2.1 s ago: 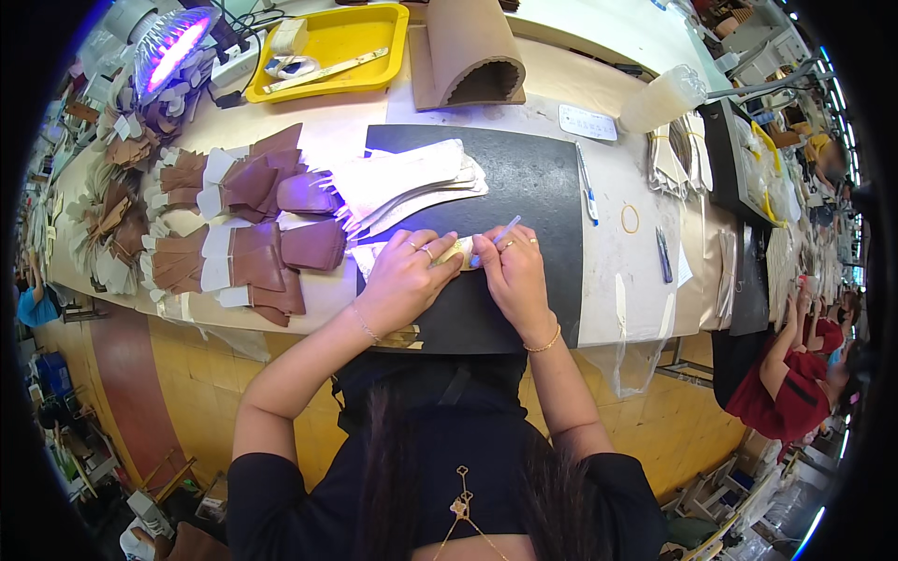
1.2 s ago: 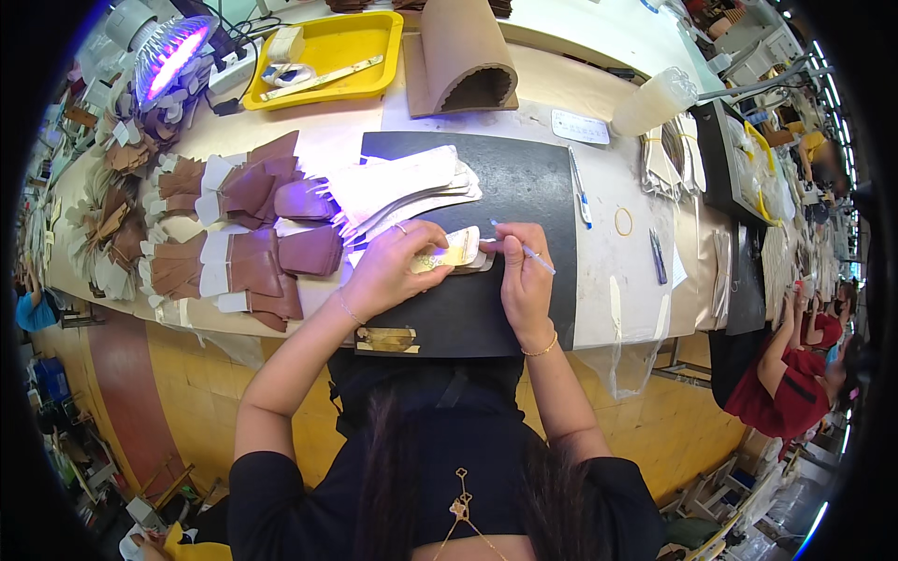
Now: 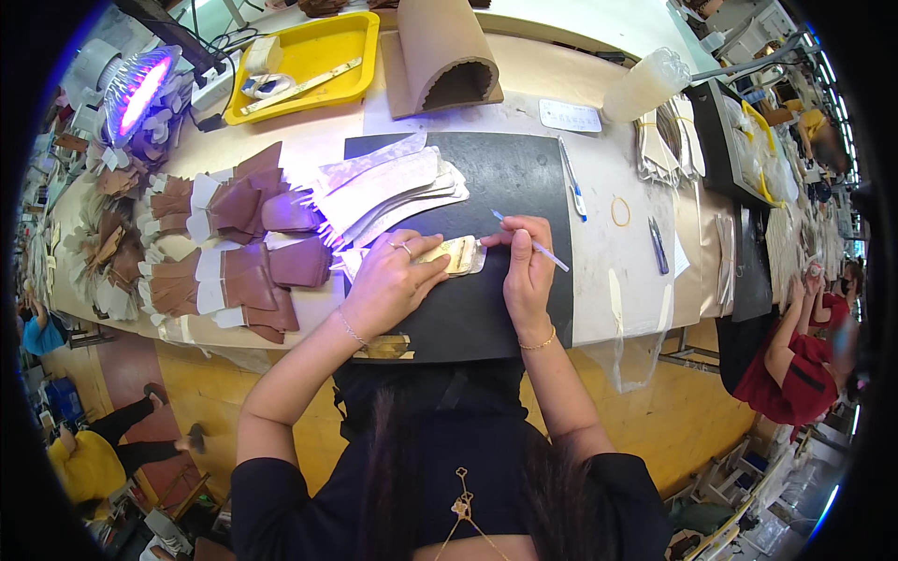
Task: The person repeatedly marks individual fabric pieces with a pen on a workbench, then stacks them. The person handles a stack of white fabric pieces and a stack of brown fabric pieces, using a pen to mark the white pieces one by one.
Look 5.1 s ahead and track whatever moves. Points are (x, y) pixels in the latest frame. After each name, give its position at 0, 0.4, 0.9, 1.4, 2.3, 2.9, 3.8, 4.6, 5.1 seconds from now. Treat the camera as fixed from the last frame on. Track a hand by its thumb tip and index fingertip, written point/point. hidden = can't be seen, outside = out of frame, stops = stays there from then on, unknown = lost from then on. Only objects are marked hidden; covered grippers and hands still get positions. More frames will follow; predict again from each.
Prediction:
thin blue marking pen: (533, 243) (532, 242) (499, 250) (492, 244) (509, 245) (519, 241) (489, 246) (523, 232) (522, 232)
yellowish pattern template: (443, 257) (445, 259) (439, 258) (438, 258) (396, 167) (445, 257) (442, 263) (427, 250) (442, 261)
white fabric piece: (414, 259) (415, 261) (411, 261) (411, 261) (374, 167) (369, 172) (369, 172) (369, 172) hidden
white fabric piece: hidden hidden hidden hidden (414, 268) (413, 264) (412, 271) (406, 257) (368, 171)
left hand: (443, 279)/(446, 262) (445, 281)/(448, 264) (448, 275)/(451, 260) (449, 275)/(451, 260) (403, 192)/(405, 169) (446, 279)/(450, 261) (449, 281)/(453, 265) (440, 272)/(438, 235) (437, 279)/(445, 250)
right hand: (519, 231)/(503, 223) (519, 231)/(501, 223) (473, 244)/(475, 252) (474, 235)/(478, 241) (488, 231)/(482, 230) (500, 227)/(491, 225) (463, 249)/(474, 260) (506, 223)/(492, 226) (506, 223)/(491, 224)

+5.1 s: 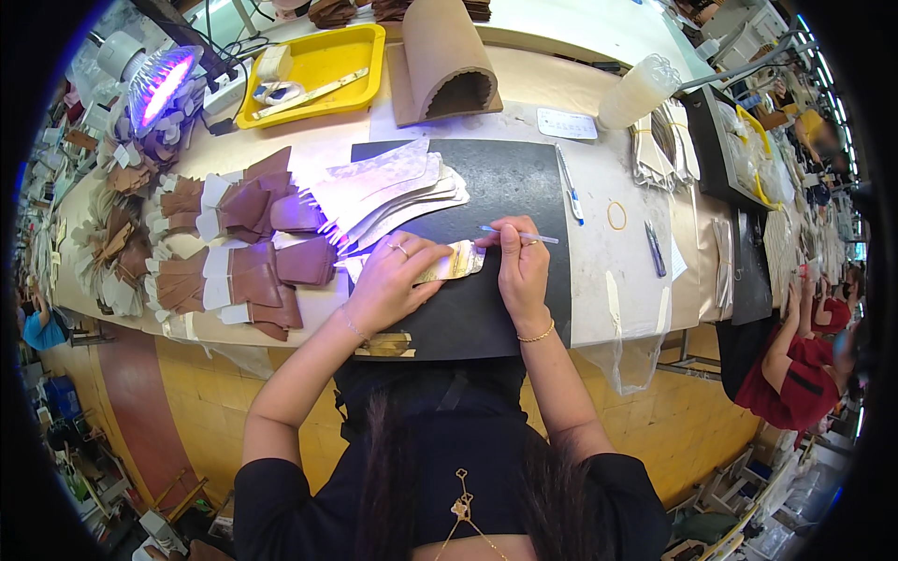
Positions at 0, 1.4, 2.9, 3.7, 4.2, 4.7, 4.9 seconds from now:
thin blue marking pen: (521, 234) (516, 235) (486, 248) (508, 238) (502, 239) stops
yellowish pattern template: (443, 262) (423, 249) (435, 263) (441, 260) (435, 258) (430, 259) (406, 242)
white fabric piece: (415, 265) (398, 256) (376, 175) stops
white fabric piece: hidden hidden (411, 268) (414, 264) (410, 262) (407, 261) (393, 248)
left hand: (438, 280)/(446, 251) (423, 268)/(422, 239) (440, 280)/(445, 264) (437, 279)/(441, 255) (438, 279)/(440, 249) (433, 277)/(437, 241) (415, 265)/(410, 217)
right hand: (504, 225)/(491, 227) (500, 226)/(488, 228) (463, 249)/(467, 254) (492, 227)/(483, 229) (485, 229)/(480, 230) stops

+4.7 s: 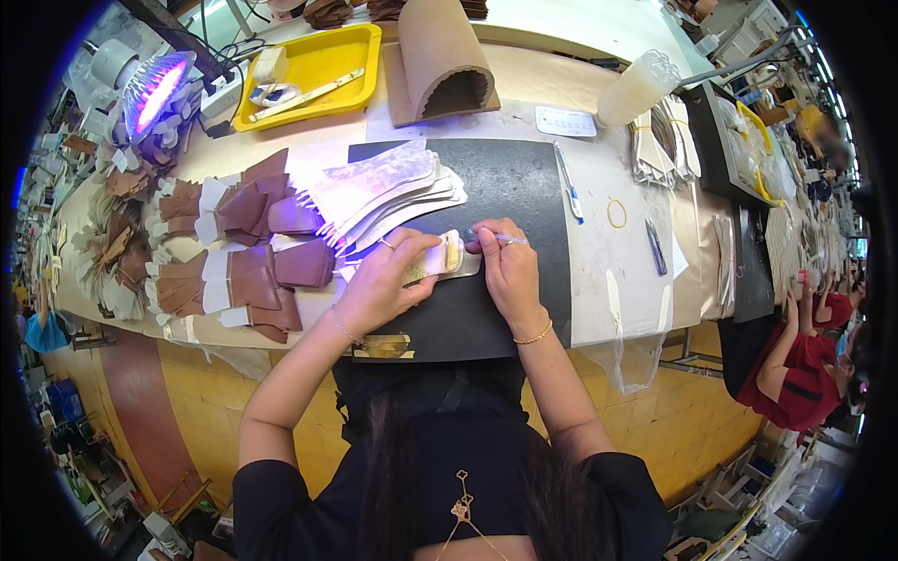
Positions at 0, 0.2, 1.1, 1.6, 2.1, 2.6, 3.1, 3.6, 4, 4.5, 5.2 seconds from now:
thin blue marking pen: (500, 238) (499, 238) (497, 237) (528, 232) (523, 228) (519, 229) (523, 229) (521, 229) (513, 231) (478, 239) (477, 239)
yellowish pattern template: (428, 259) (404, 244) (277, 159) (436, 234) (448, 260) (448, 262) stops
white fabric piece: (406, 262) (391, 249) (298, 137) (373, 176) stops
left hand: (431, 278)/(435, 241) (413, 266)/(408, 218) (291, 184)/(273, 125) (434, 257)/(437, 236) (445, 280)/(453, 262) (448, 286)/(455, 266) stops
right hand: (481, 228)/(476, 231) (481, 229)/(476, 232) (474, 232)/(473, 230) (511, 225)/(498, 219) (509, 225)/(496, 222) (508, 225)/(495, 222) (508, 225)/(494, 221) (506, 224)/(491, 222) (496, 228)/(489, 237) (469, 242)/(480, 258) (474, 236)/(480, 244)

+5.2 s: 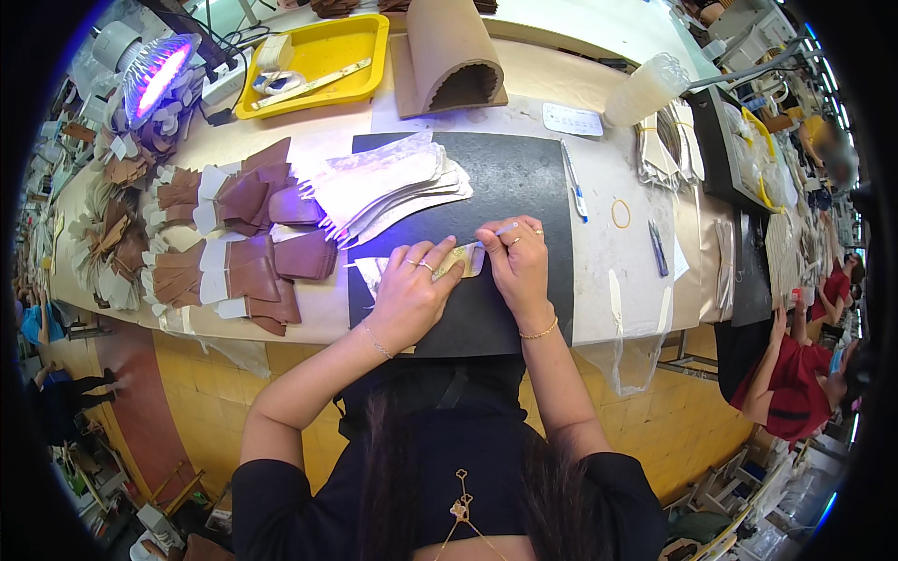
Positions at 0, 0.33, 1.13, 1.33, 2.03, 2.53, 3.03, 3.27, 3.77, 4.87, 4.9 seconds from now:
thin blue marking pen: (495, 236) (535, 237) (539, 235) (523, 231) (525, 203) stops
yellowish pattern template: (449, 262) (451, 274) (456, 301) stops
white fabric piece: (418, 266) (415, 282) (368, 170) hidden hidden hidden hidden hidden hidden hidden hidden
left hand: (449, 283)/(458, 264) (457, 290)/(461, 269) (449, 247)/(438, 183) (413, 210)/(393, 127) (405, 197)/(389, 157) (399, 179)/(387, 156) (403, 179)/(384, 145) (404, 172)/(384, 136) (420, 206)/(403, 151) (416, 217)/(410, 157) (419, 219)/(416, 156)
right hand: (479, 231)/(484, 240) (517, 219)/(507, 222) (531, 221)/(531, 197) (531, 238)/(528, 197) (504, 244)/(505, 219) (505, 247)/(503, 231) (506, 246)/(503, 233) (506, 247)/(503, 234) (506, 245)/(503, 233) (498, 256)/(498, 234) (494, 252)/(493, 230)

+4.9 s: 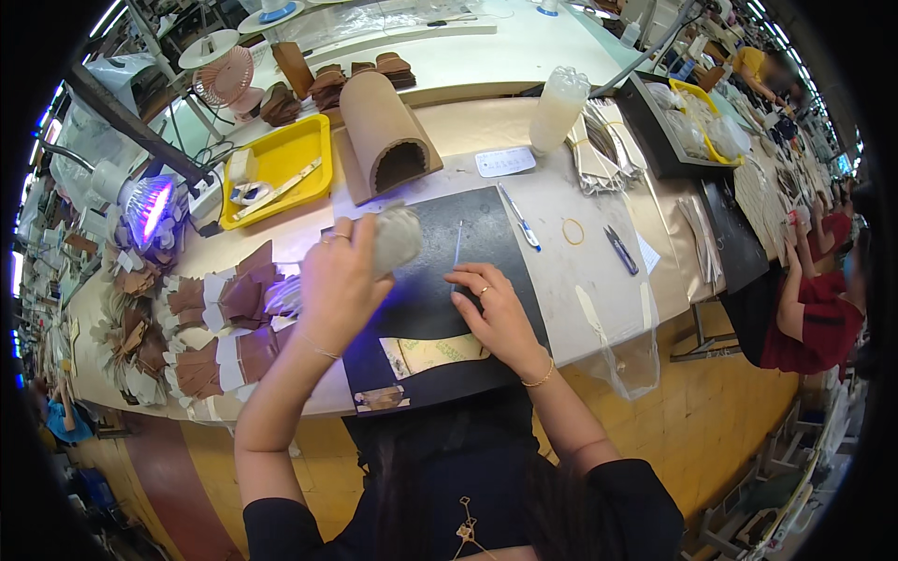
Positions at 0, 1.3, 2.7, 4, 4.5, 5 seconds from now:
stack of white fabric pieces: (365, 252) (385, 249) (579, 201) stops
bundle of off-white fabric pieces: (593, 156) (593, 156) (593, 156) (594, 148) (614, 145) (405, 334)
yellow rubber band: (572, 230) (572, 230) (570, 231) (439, 161) stops
yellow rubber band: hidden hidden (581, 137) hidden (620, 140) (399, 338)
left hand: (389, 284)/(372, 232) (392, 273)/(372, 243) (447, 337)/(442, 303) (459, 360)/(471, 342) (482, 366)/(464, 317) (416, 340)/(413, 310)
right hand: (458, 297)/(452, 278) (456, 301)/(453, 277) (587, 222)/(596, 221) (574, 145)/(591, 129) (626, 161)/(626, 124) (425, 332)/(426, 325)

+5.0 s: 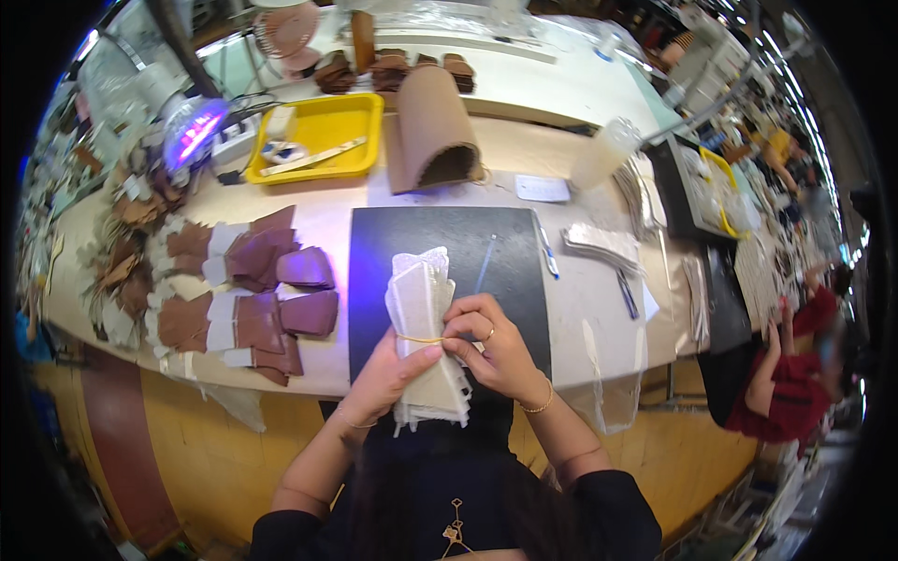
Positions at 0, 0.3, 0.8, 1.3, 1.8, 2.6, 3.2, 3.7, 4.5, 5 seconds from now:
bundle of off-white fabric pieces: (425, 337) (449, 376) (413, 351) (401, 345) (412, 341) (420, 355) (407, 352) (401, 350) (356, 350) (377, 351)
small bunch of white fabric pieces: hidden hidden hidden hidden hidden hidden (484, 391) (430, 370) (395, 280) (395, 280)
yellow rubber band: (425, 339) (521, 315) (522, 166) (480, 178) stops
left hand: (437, 344)/(432, 314) (456, 400)/(456, 345) (415, 363)/(439, 342) (391, 344)/(425, 329) (435, 362)/(417, 304) (425, 382)/(445, 335) (408, 353)/(441, 339) (394, 336)/(427, 336) (351, 358)/(378, 322) (373, 370)/(405, 333)
right hand: (447, 338)/(451, 331) (537, 299)/(534, 304) (524, 159)/(527, 163) (486, 199)/(483, 199) (415, 331)/(432, 310) (433, 338)/(436, 300) (501, 359)/(517, 345) (446, 385)/(428, 378) (383, 329)/(370, 286) (394, 364)/(384, 310)

